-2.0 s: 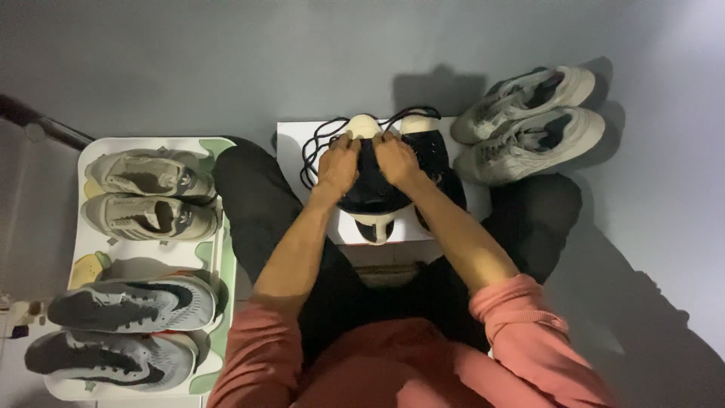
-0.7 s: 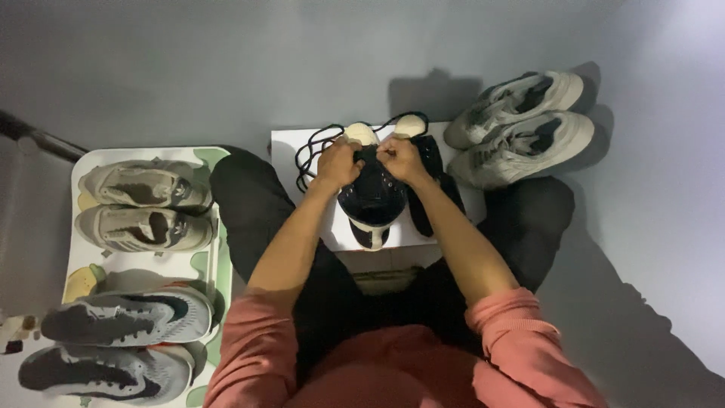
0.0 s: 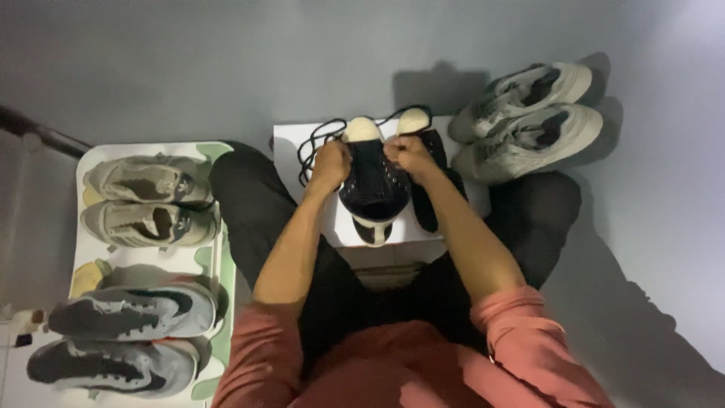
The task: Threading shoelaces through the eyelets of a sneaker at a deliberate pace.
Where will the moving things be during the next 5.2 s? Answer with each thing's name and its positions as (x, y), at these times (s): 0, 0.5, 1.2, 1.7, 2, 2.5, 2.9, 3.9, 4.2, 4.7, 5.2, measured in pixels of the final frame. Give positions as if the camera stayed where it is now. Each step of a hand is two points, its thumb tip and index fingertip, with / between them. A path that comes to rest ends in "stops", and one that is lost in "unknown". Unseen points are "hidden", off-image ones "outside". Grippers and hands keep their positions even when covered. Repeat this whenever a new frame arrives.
left hand: (349, 156)/(350, 159) (342, 154)/(347, 156) (323, 146)/(324, 143) (314, 140)/(313, 142) (347, 159)/(340, 151) (342, 154)/(343, 154) (333, 146)/(338, 149) (344, 150)/(337, 143) (342, 160)/(340, 169) (336, 148)/(340, 150) (325, 140)/(332, 141)
right hand: (384, 148)/(385, 149) (383, 152)/(383, 148) (407, 130)/(406, 133) (416, 123)/(415, 127) (390, 144)/(392, 133) (385, 150)/(386, 154) (393, 140)/(389, 142) (381, 150)/(383, 142) (383, 154)/(382, 152) (384, 148)/(386, 146) (400, 132)/(398, 134)

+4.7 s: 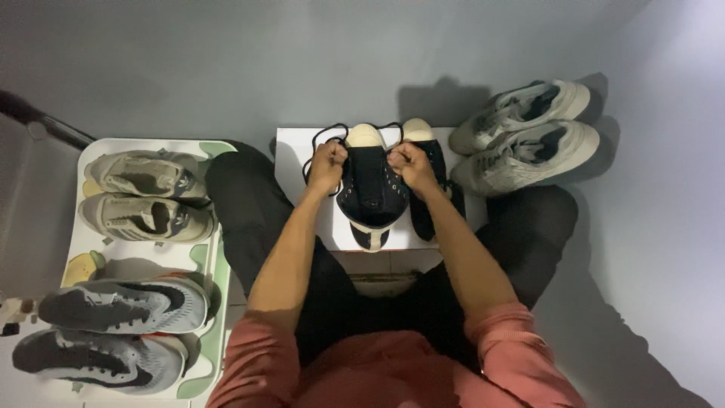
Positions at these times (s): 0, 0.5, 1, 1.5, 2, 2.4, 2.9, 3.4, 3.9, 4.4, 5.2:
left hand: (341, 153)/(344, 155) (331, 144)/(337, 146) (351, 155)/(346, 150) (346, 153)/(349, 159) (330, 154)/(339, 155) (327, 148)/(336, 150) (323, 136)/(330, 141) (346, 156)/(343, 155) (344, 157)/(346, 159) (337, 144)/(342, 148) (340, 154)/(340, 155)
right hand: (389, 155)/(390, 154) (405, 140)/(403, 142) (386, 155)/(391, 151) (389, 160)/(388, 158) (396, 148)/(393, 148) (404, 141)/(401, 142) (415, 134)/(410, 136) (382, 156)/(383, 150) (387, 156)/(387, 158) (405, 139)/(400, 140) (387, 153)/(390, 146)

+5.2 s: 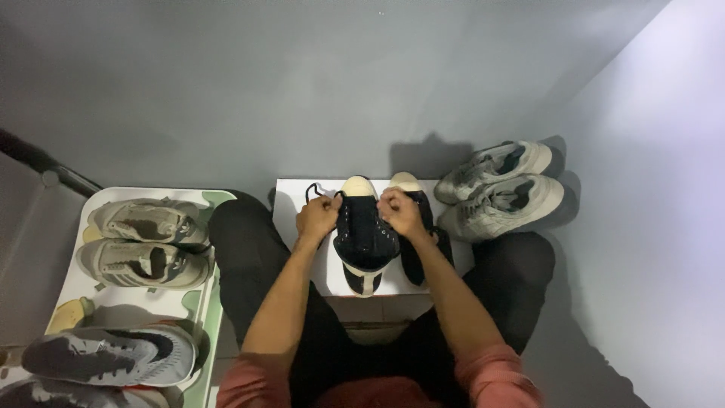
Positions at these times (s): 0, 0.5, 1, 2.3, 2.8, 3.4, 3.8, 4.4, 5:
black shoelace: (322, 192) (323, 193) (330, 193) (336, 199) (332, 196) (333, 196) (336, 200) (332, 201) (328, 199)
left hand: (335, 202)/(335, 203) (341, 205)/(344, 206) (338, 203)/(341, 205) (323, 188)/(329, 191) (340, 209)/(342, 208) (337, 205)/(338, 208) (326, 199)/(329, 200) (316, 194)/(321, 195) (344, 208)/(343, 203)
right hand: (378, 202)/(381, 195) (374, 207)/(375, 204) (381, 201)/(381, 201) (400, 187)/(399, 187) (376, 208)/(378, 202) (380, 206)/(379, 204) (386, 200)/(383, 200) (396, 193)/(392, 194) (370, 207)/(370, 194)

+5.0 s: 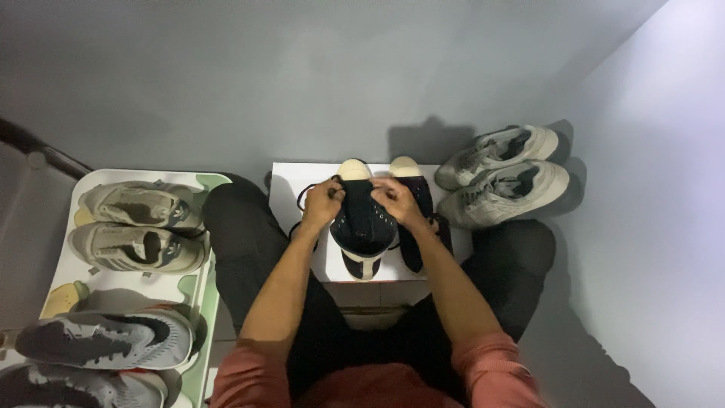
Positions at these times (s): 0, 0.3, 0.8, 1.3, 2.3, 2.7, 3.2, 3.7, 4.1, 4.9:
left hand: (343, 192)/(342, 187) (340, 192)/(344, 191) (338, 190)/(336, 195) (336, 190)/(335, 192) (331, 187)/(337, 190) (320, 181)/(325, 184) (328, 181)/(331, 184) (337, 190)/(339, 191) (336, 188)/(336, 194) (320, 187)/(326, 188)
right hand: (370, 192)/(370, 178) (370, 188)/(378, 204) (378, 195)/(371, 192) (383, 184)/(380, 180) (388, 179)/(387, 185) (400, 172)/(396, 181) (395, 173)/(395, 176) (376, 191)/(378, 190) (380, 190)/(379, 194) (394, 180)/(388, 187)

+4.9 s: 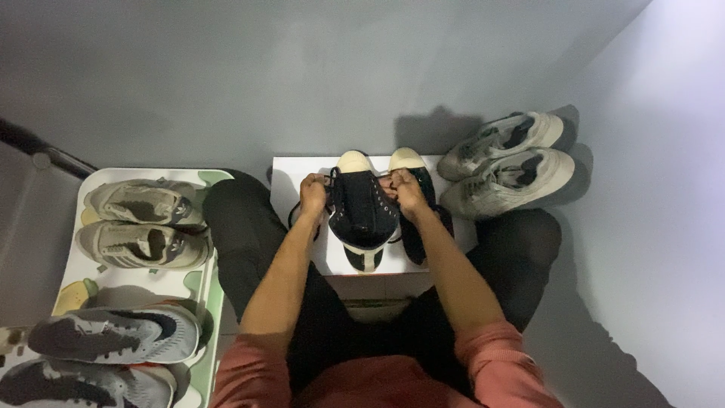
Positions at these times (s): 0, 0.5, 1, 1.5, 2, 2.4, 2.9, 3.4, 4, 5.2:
black shoelace: (332, 179) (331, 179) (332, 173) (338, 171) (334, 177) (328, 180) (335, 174) (296, 202) (299, 194) (318, 166)
left hand: (321, 181)/(328, 182) (321, 173)/(326, 173) (342, 177)/(339, 178) (341, 177)/(341, 182) (322, 173)/(328, 175) (316, 174)/(325, 177) (327, 185)/(330, 177) (347, 179)/(343, 185) (344, 179)/(344, 186) (316, 167)/(323, 172)
right hand: (396, 173)/(391, 179) (392, 172)/(389, 173) (388, 183)/(383, 178) (381, 181)/(376, 173) (388, 165)/(390, 171) (395, 163)/(399, 170) (389, 173)/(382, 159) (378, 179)/(384, 176) (378, 176)/(379, 179) (405, 155)/(409, 166)

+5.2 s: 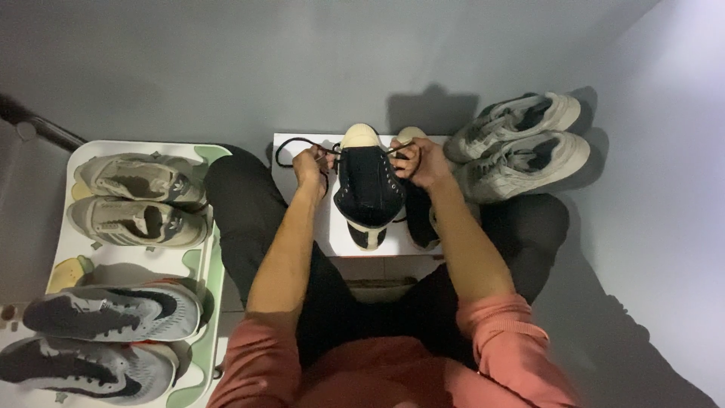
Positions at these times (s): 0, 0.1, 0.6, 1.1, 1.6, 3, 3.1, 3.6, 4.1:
black shoelace: (317, 146) (317, 145) (310, 142) (304, 141) (309, 140) (301, 130) stops
left hand: (315, 148)/(323, 152) (315, 147)/(320, 151) (337, 152)/(335, 154) (340, 157)/(339, 156) (337, 160)/(341, 160) (335, 141)/(328, 141) (340, 145)/(327, 137) (346, 159)/(331, 125) (346, 153)/(339, 129)
right hand: (408, 138)/(412, 149) (409, 139)/(414, 151) (403, 146)/(415, 150) (384, 153)/(385, 156) (388, 154)/(402, 157) (369, 136)/(380, 142) (371, 142)/(373, 136) (379, 139)/(386, 119) (373, 139)/(376, 131)

